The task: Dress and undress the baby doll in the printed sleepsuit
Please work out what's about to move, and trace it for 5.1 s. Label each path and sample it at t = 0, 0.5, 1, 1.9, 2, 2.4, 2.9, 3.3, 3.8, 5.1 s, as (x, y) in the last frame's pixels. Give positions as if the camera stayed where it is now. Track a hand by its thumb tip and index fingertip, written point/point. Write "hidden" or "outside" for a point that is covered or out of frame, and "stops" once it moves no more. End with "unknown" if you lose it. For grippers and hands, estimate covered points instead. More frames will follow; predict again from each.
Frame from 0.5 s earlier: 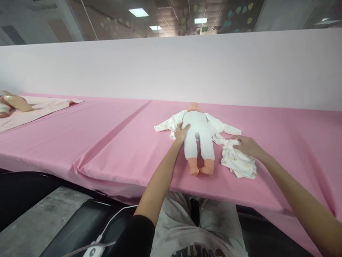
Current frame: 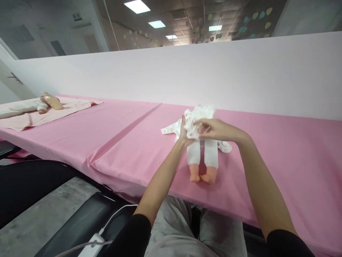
white printed baby pants: (198, 121) (203, 129) (205, 120) (212, 137) (215, 140) (215, 141) (209, 137) (232, 127) (212, 147) (210, 150)
left hand: (187, 115)/(201, 119) (202, 125)/(210, 126) (203, 130)/(196, 117) (208, 136)/(204, 119) (210, 136)/(208, 122) (205, 134)/(207, 124) (196, 120)/(193, 120) (198, 105)/(197, 102) (201, 123)/(201, 120) (204, 134)/(202, 131)
right hand: (200, 135)/(192, 125) (200, 121)/(206, 121) (214, 111)/(216, 111) (209, 118)/(208, 117) (205, 120)/(203, 117) (206, 135)/(209, 131) (217, 131)/(219, 125) (277, 94)/(280, 80) (231, 128)/(227, 122) (207, 133)/(207, 135)

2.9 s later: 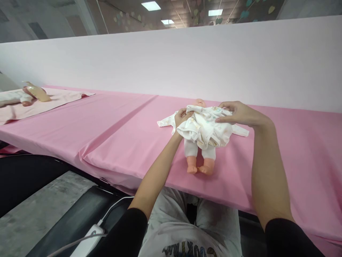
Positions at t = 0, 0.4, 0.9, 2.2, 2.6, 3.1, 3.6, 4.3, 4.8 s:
white printed baby pants: (206, 127) (230, 116) (208, 139) (206, 141) (203, 139) (206, 139) stops
left hand: (193, 111)/(190, 111) (195, 93)/(194, 90) (198, 114)/(198, 111) (201, 125)/(199, 122) (196, 115)/(197, 115) (196, 119)/(197, 117) (198, 123)/(200, 121) (193, 115)/(199, 117) (193, 115)/(199, 118)
right hand: (215, 121)/(216, 116) (282, 77)/(286, 62) (228, 119)/(225, 113) (204, 124)/(204, 126) (196, 121)/(193, 118) (196, 123)/(193, 120) (198, 130)/(195, 124) (198, 126)/(195, 121) (194, 128)/(198, 130)

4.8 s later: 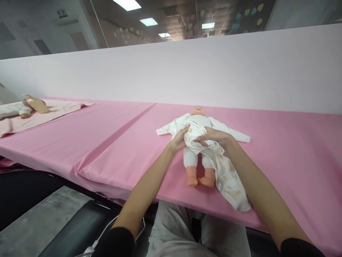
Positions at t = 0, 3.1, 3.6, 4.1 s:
white printed baby pants: (209, 149) (205, 154) (201, 158) (204, 160)
right hand: (193, 137)/(198, 139) (202, 133)/(199, 123) (182, 137)/(182, 120) (188, 156)/(177, 142)

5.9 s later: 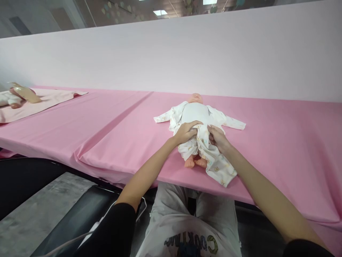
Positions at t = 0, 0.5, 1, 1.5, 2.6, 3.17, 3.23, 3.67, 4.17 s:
left hand: (197, 130)/(204, 126) (202, 131)/(204, 131) (202, 126)/(195, 132) (201, 140)/(200, 137) (199, 134)/(199, 133) stops
right hand: (204, 125)/(208, 132) (200, 129)/(203, 133) (201, 127)/(202, 134) (201, 134)/(208, 134) (199, 137)/(200, 131) (199, 129)/(198, 130) (198, 131)/(196, 131) (199, 133)/(200, 129) (199, 134)/(197, 130)

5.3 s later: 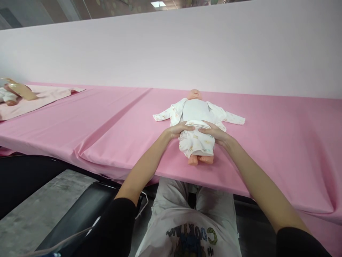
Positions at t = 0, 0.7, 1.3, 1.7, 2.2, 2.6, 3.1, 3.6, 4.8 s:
right hand: (198, 131)/(195, 124) (201, 129)/(198, 126) (205, 133)/(198, 125) (200, 130)/(197, 125) (201, 128)/(198, 125) (198, 130)/(197, 125) (200, 129)/(197, 125) (201, 134)/(198, 125) (204, 137)/(200, 126)

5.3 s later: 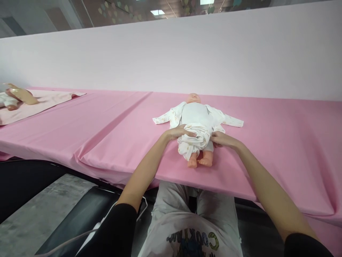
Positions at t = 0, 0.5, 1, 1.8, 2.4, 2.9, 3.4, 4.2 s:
white printed baby pants: (194, 141) (187, 137) (189, 138) (200, 150) (198, 145) (200, 135) stops
left hand: (196, 138)/(199, 132) (189, 134)/(191, 127) (190, 139)/(193, 134) (197, 155)/(197, 151) (196, 146)/(194, 142) (198, 126)/(193, 124) (201, 127)/(196, 120) (199, 130)/(199, 121)
right hand: (203, 139)/(211, 143) (195, 149)/(196, 128) (208, 126)/(209, 122) (207, 118)/(207, 124) (208, 120)/(209, 128) (209, 119)/(204, 123) (214, 119)/(215, 122) (204, 136)/(208, 125)

